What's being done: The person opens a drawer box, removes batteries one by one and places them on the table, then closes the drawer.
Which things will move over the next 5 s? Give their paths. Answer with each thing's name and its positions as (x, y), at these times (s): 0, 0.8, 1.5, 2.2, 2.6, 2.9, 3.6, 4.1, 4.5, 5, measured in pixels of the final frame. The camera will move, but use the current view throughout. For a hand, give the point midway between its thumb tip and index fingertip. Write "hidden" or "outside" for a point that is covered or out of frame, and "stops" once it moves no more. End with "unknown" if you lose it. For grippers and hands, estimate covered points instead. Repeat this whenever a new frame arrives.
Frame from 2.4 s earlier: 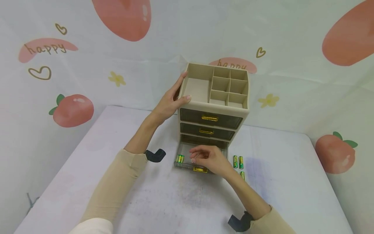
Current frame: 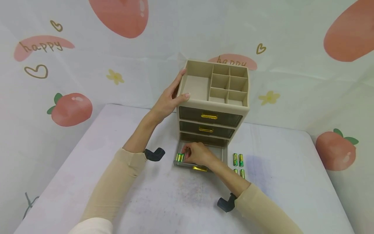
green and gold battery: (182, 157) (181, 157) (182, 157) (181, 156) (182, 154) (183, 152) (185, 150) (190, 151) (197, 153) (209, 156)
right hand: (181, 160) (180, 159) (180, 160) (180, 158) (180, 157) (181, 155) (182, 153) (188, 154) (195, 155) (207, 159)

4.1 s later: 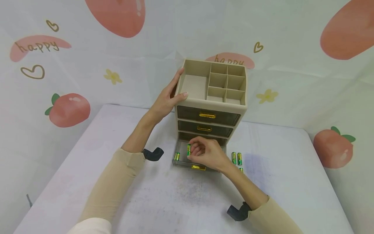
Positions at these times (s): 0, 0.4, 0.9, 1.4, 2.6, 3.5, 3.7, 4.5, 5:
green and gold battery: (189, 150) (196, 152) (207, 155) (221, 160) (236, 182) (237, 193) (236, 194) (234, 193) (233, 193)
right hand: (186, 153) (194, 155) (206, 158) (219, 163) (235, 185) (237, 195) (236, 197) (234, 197) (236, 193)

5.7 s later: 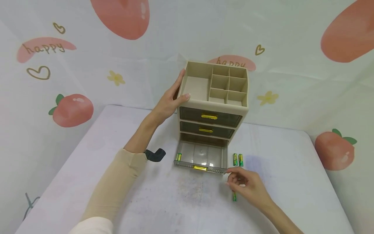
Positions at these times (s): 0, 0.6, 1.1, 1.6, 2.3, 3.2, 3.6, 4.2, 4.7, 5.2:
right hand: (226, 181) (211, 168) (199, 157) (188, 154) (181, 155) (179, 159) (178, 159) (178, 158) (179, 154) (178, 154)

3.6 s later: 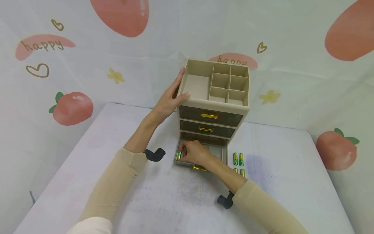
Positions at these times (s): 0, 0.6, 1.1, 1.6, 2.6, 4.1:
green and gold battery: (179, 155) (179, 155) (180, 151) (181, 150) (184, 147) (220, 162)
right hand: (178, 158) (178, 158) (178, 154) (178, 153) (182, 149) (219, 166)

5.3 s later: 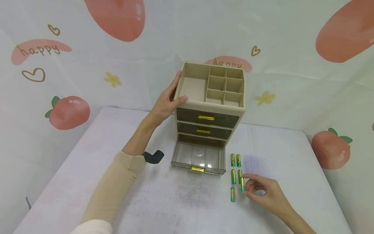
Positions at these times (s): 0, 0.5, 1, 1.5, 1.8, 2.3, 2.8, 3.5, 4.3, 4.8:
green and gold battery: (242, 184) (243, 192) (242, 195) stops
right hand: (244, 187) (243, 195) (243, 198) (242, 200) (242, 200) (244, 195) (236, 188) (217, 185) (201, 179) (194, 176)

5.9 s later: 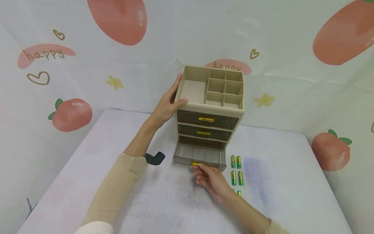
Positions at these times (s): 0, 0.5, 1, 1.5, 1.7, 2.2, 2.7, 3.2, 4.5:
translucent drawer with gold handle: (200, 156) (201, 153) (201, 150) (202, 148) (202, 147) (201, 144) stops
right hand: (194, 168) (196, 161) (197, 156) (197, 152) (197, 151) (197, 148) (197, 146) (197, 145) (198, 149)

